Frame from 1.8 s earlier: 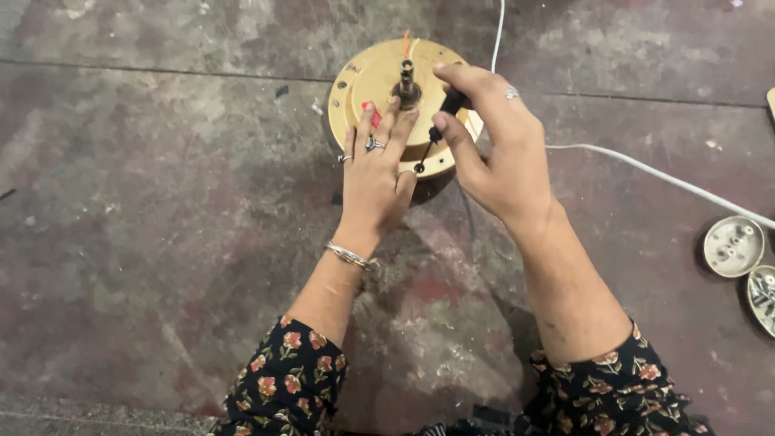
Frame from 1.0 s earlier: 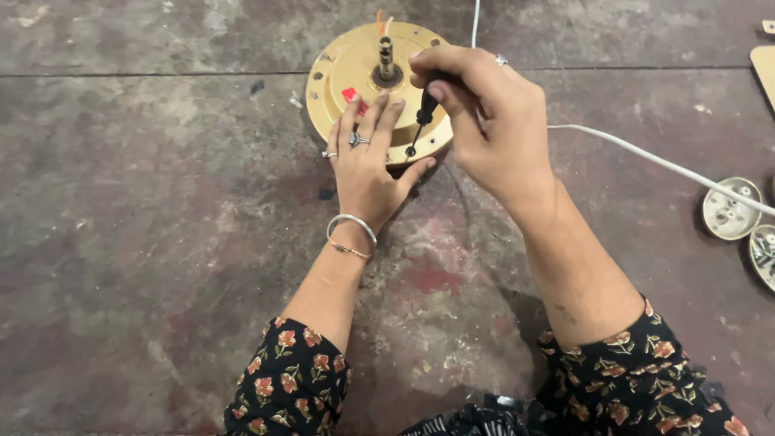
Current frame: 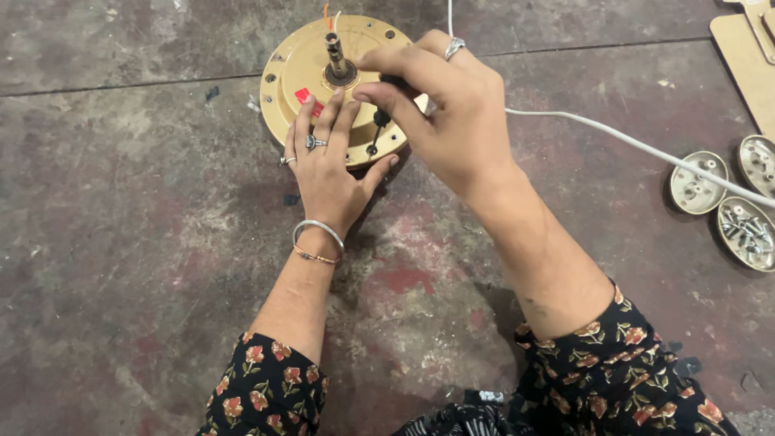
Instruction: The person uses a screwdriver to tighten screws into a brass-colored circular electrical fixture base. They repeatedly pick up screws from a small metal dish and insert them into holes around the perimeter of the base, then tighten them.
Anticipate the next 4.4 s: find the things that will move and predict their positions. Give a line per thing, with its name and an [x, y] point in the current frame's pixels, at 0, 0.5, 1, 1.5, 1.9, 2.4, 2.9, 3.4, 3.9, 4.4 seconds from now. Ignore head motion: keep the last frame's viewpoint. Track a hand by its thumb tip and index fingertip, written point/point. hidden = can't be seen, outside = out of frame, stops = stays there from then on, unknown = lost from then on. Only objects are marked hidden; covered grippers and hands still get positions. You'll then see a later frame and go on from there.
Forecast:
right hand: [372, 89]/[373, 56] [376, 74]/[374, 32] [377, 82]/[368, 37] [386, 77]/[368, 29] [381, 80]/[361, 27] [383, 67]/[372, 37] [380, 91]/[368, 38] [377, 83]/[361, 37] [393, 75]/[371, 21] [381, 79]/[372, 33]

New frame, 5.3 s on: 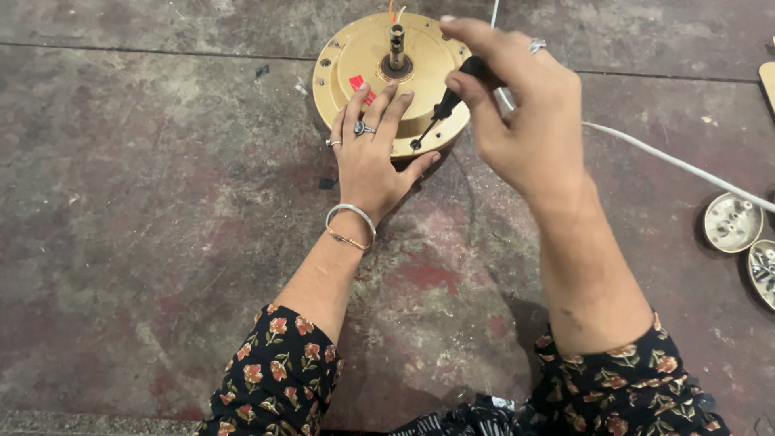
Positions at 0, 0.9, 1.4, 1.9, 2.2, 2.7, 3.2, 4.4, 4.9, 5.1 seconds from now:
black-handled screwdriver: [447, 103] [442, 98] [449, 104] [454, 96] [458, 94] [455, 105] [453, 91] [453, 84] [461, 96] [463, 90]
left hand: [437, 159]/[407, 97] [438, 156]/[407, 94] [438, 158]/[408, 95] [461, 128]/[430, 71] [465, 97]/[451, 73] [458, 109]/[451, 71] [451, 98]/[448, 54] [455, 91]/[436, 53] [463, 100]/[464, 60] [460, 95]/[448, 60]
right hand: [453, 75]/[448, 29] [444, 79]/[446, 28] [446, 86]/[448, 28] [457, 75]/[464, 40] [473, 77]/[468, 16] [463, 77]/[455, 50] [470, 74]/[477, 32] [462, 78]/[477, 43] [444, 82]/[493, 61] [467, 73]/[489, 47]

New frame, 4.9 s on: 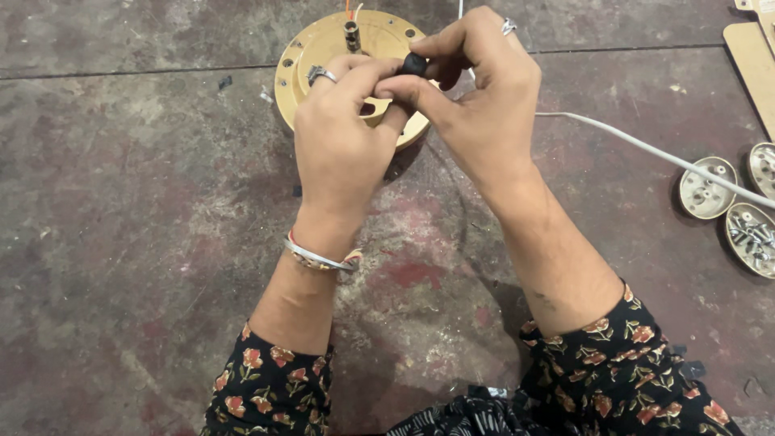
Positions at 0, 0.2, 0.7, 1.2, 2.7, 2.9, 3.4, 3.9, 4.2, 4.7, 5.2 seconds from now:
black-handled screwdriver: [403, 90] [402, 83] [398, 96] [387, 83] [397, 92] [393, 85] [396, 91] [398, 101] [395, 90] [393, 90] [401, 102]
left hand: [407, 93]/[400, 52] [402, 89]/[383, 53] [406, 100]/[393, 56] [394, 90]/[362, 34] [401, 99]/[387, 49] [375, 95]/[371, 53] [387, 105]/[389, 54] [406, 112]/[395, 68] [392, 103]/[382, 58] [392, 107]/[392, 61] [410, 117]/[399, 68]
right hand: [383, 77]/[430, 50] [403, 65]/[421, 37] [386, 77]/[411, 49] [395, 79]/[399, 47] [389, 81]/[399, 49] [402, 90]/[391, 42] [383, 87]/[406, 47] [387, 80]/[412, 60] [388, 88]/[400, 43] [384, 87]/[414, 46] [395, 80]/[412, 55]

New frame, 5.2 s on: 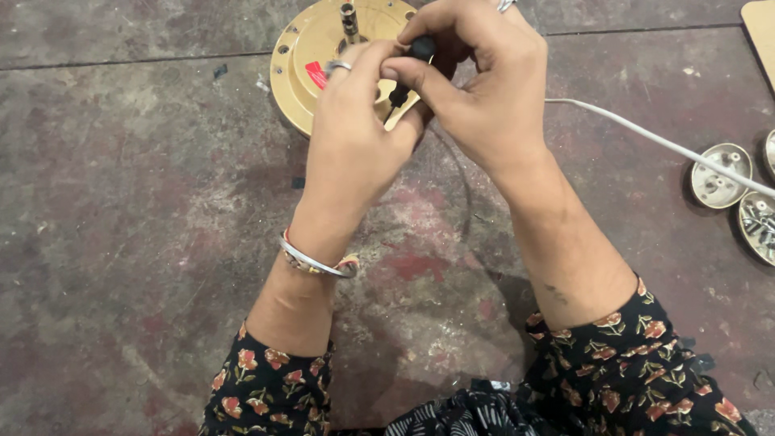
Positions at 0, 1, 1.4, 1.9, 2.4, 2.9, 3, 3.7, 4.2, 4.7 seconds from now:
black-handled screwdriver: [402, 87] [388, 69] [383, 72] [383, 80] [387, 63] [396, 76] [390, 76] [403, 83] [395, 76] [408, 75]
left hand: [412, 103]/[400, 50] [403, 81]/[398, 47] [401, 82]/[394, 51] [400, 84]/[397, 54] [380, 79]/[354, 11] [393, 87]/[384, 41] [390, 86]/[376, 26] [404, 103]/[397, 52] [397, 85]/[378, 49] [403, 85]/[387, 31]
right hand: [396, 63]/[413, 35] [374, 220]/[372, 212] [400, 276]/[389, 274] [416, 227]/[398, 210] [408, 53]/[397, 0] [388, 78]/[402, 20] [403, 81]/[391, 26] [405, 71]/[402, 32] [413, 65]/[401, 32] [409, 73]/[422, 33]

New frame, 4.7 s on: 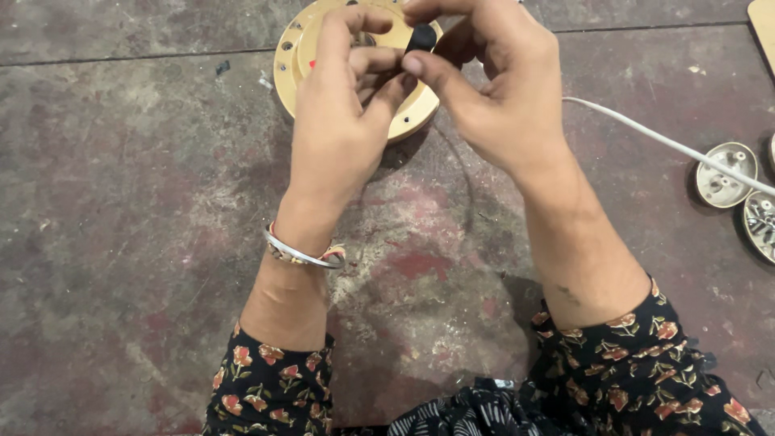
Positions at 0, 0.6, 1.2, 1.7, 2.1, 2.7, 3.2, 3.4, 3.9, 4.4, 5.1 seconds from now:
black-handled screwdriver: [409, 67] [392, 67] [406, 75] [397, 75] [395, 93] [401, 68] [402, 73] [395, 65] [402, 75] [407, 78] [405, 85]
left hand: [404, 77]/[388, 22] [391, 80]/[392, 38] [410, 88]/[397, 46] [376, 72]/[383, 32] [370, 71]/[375, 42] [389, 85]/[386, 7] [395, 88]/[385, 13] [384, 79]/[366, 0] [394, 94]/[381, 11] [396, 95]/[384, 19] [394, 102]/[394, 15]
right hand: [410, 64]/[424, 23] [410, 66]/[414, 24] [405, 63]/[435, 34] [424, 49]/[415, 15] [414, 90]/[386, 61] [390, 81]/[403, 29] [388, 68]/[413, 33] [411, 61]/[406, 19] [398, 75]/[412, 33] [393, 79]/[421, 38] [410, 73]/[408, 39]

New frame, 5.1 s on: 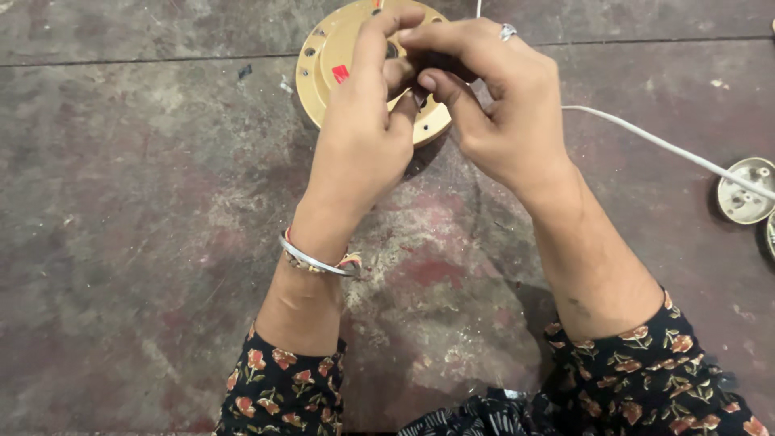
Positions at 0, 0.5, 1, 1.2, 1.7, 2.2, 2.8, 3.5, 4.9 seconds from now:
black-handled screwdriver: [424, 85] [421, 74] [408, 75] [401, 68] [429, 51] [414, 63] [410, 67] [413, 68] [411, 78]
left hand: [412, 102]/[416, 16] [415, 152]/[387, 64] [422, 144]/[380, 72] [421, 144]/[378, 73] [425, 147]/[384, 76] [418, 146]/[378, 77] stops
right hand: [429, 73]/[430, 40] [431, 42]/[440, 30] [402, 53]/[409, 9] [406, 46]/[405, 7] [430, 40]/outside [412, 46]/outside [418, 42]/outside [418, 40]/[418, 7] [416, 50]/[411, 17]

